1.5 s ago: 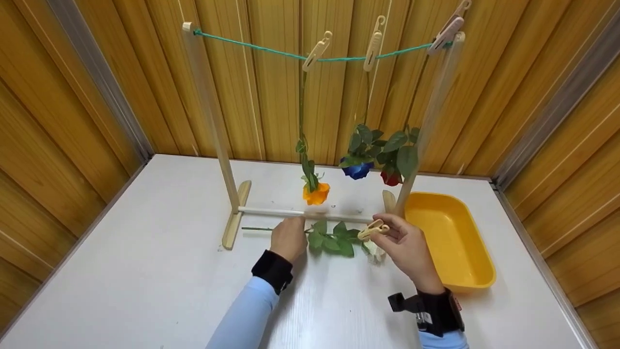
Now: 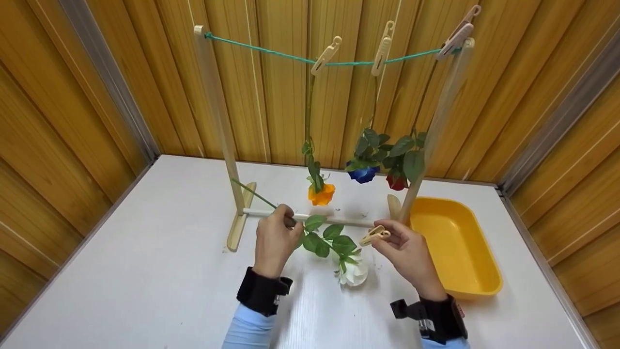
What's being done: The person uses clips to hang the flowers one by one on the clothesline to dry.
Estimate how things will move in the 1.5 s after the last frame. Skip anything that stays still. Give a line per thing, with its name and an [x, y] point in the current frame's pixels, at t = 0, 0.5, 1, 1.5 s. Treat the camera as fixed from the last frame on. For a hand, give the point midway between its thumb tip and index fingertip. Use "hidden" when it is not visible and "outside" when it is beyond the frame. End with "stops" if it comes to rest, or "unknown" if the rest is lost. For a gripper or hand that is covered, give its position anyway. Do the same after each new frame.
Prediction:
white rose with green stem: [316, 236] [304, 224] [295, 217] [285, 211]
beige clothespin: [374, 236] [364, 238] [359, 216] [353, 189]
left hand: [302, 224] [293, 211] [291, 201] [289, 187]
right hand: [377, 236] [366, 237] [363, 215] [357, 187]

